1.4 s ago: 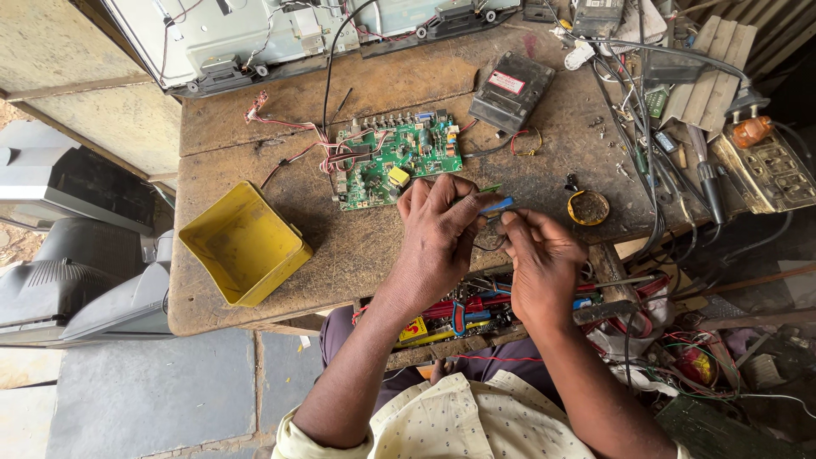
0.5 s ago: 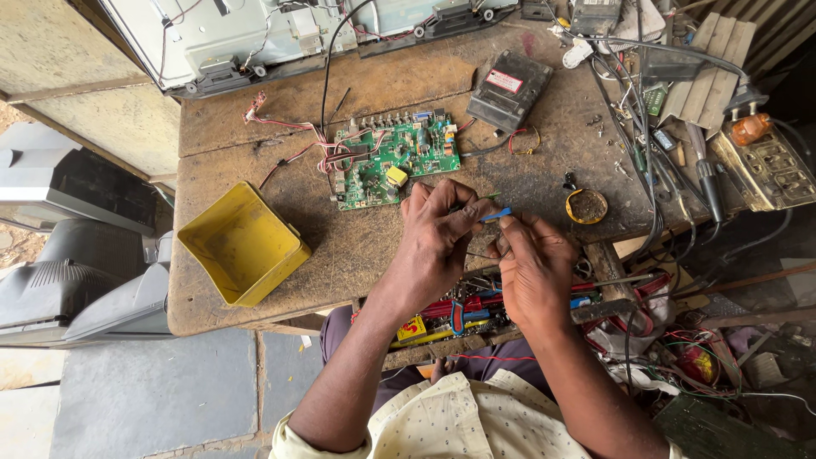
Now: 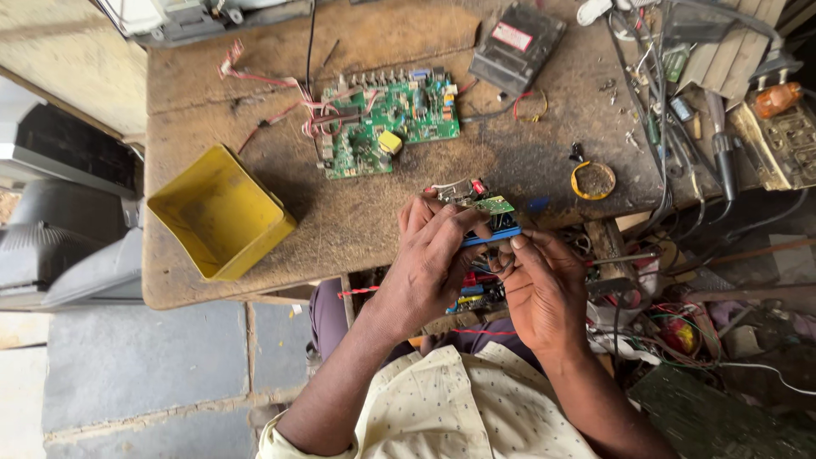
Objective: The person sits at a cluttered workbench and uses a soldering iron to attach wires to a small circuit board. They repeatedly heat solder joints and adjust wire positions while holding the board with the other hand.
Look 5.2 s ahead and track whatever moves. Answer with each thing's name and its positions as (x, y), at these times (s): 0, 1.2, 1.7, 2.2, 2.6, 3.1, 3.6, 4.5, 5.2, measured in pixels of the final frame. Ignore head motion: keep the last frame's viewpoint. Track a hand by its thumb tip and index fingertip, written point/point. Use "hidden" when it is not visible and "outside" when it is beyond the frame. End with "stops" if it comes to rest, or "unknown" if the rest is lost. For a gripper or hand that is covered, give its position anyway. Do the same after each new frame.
open blue multimeter with batteries and circuit board: (477, 214) (454, 241) (462, 229) stops
left hand: (473, 252)/(486, 213) (482, 421)/(477, 350) unknown
right hand: (521, 242)/(518, 233) (494, 288)/(502, 273) (506, 272)/(516, 258) (508, 279)/(515, 262) (501, 284)/(511, 267) stops

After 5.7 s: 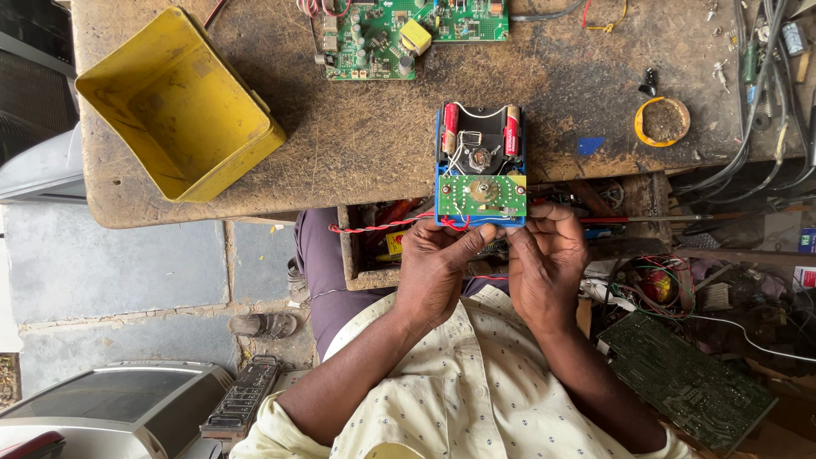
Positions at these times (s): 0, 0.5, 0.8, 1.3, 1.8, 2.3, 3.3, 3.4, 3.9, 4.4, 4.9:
open blue multimeter with batteries and circuit board: (481, 167) (480, 165) (479, 163) (499, 141) (525, 117) (523, 107) (500, 168) (494, 173) (486, 170) stops
wire cutter with blue and red handles: (457, 240) (457, 240) (457, 240) (457, 240) (457, 240) (457, 240) (457, 240) (458, 245) (461, 277) (464, 319) (440, 345)
left hand: (487, 232)/(486, 217) (487, 230)/(484, 217) (488, 233)/(484, 224) (494, 222)/(506, 186) (508, 145)/(533, 106) (508, 128)/(530, 87) (474, 237)/(493, 198) (473, 251)/(491, 210) (471, 254)/(482, 225) (469, 253)/(482, 219) (470, 254)/(480, 218)
right hand: (514, 226)/(529, 210) (514, 223)/(532, 210) (517, 219)/(536, 205) (543, 189)/(563, 169) (546, 141)/(574, 118) (544, 142)/(567, 122) (472, 262)/(497, 239) (453, 258)/(477, 230) (527, 285)/(532, 256) (490, 364)/(502, 353) (444, 382)/(440, 339)

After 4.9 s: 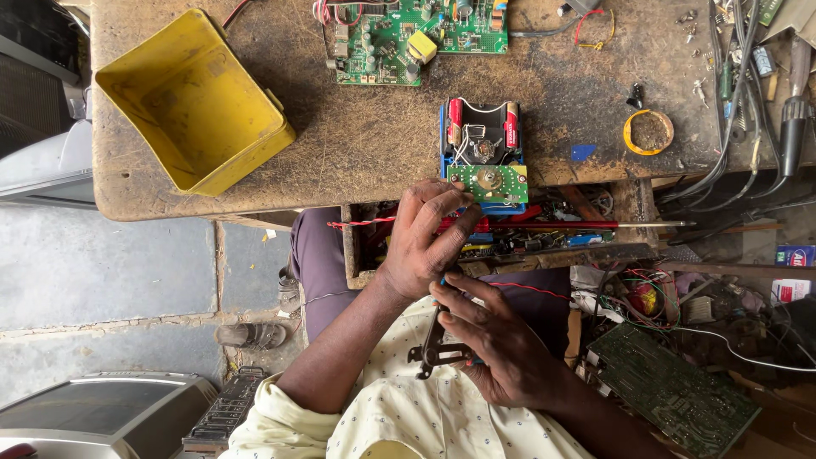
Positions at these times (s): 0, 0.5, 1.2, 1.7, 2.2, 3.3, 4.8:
wire cutter with blue and red handles: (439, 334) (496, 318) (569, 226) (579, 227) stops
thin black wire: hidden hidden hidden hidden (482, 225) (499, 238) (509, 232)
left hand: (470, 242)/(480, 207) (466, 240)/(478, 207) (468, 214)/(474, 188) (467, 212)/(469, 190) (467, 207)/(440, 200) (468, 216)/(430, 199) (467, 219)/(434, 197)
right hand: (445, 362)/(443, 318) (483, 324)/(492, 289) (520, 232)/(537, 222) (500, 207)/(493, 196) (505, 234)/(514, 208) (541, 252)/(545, 240) (525, 241)/(530, 225)

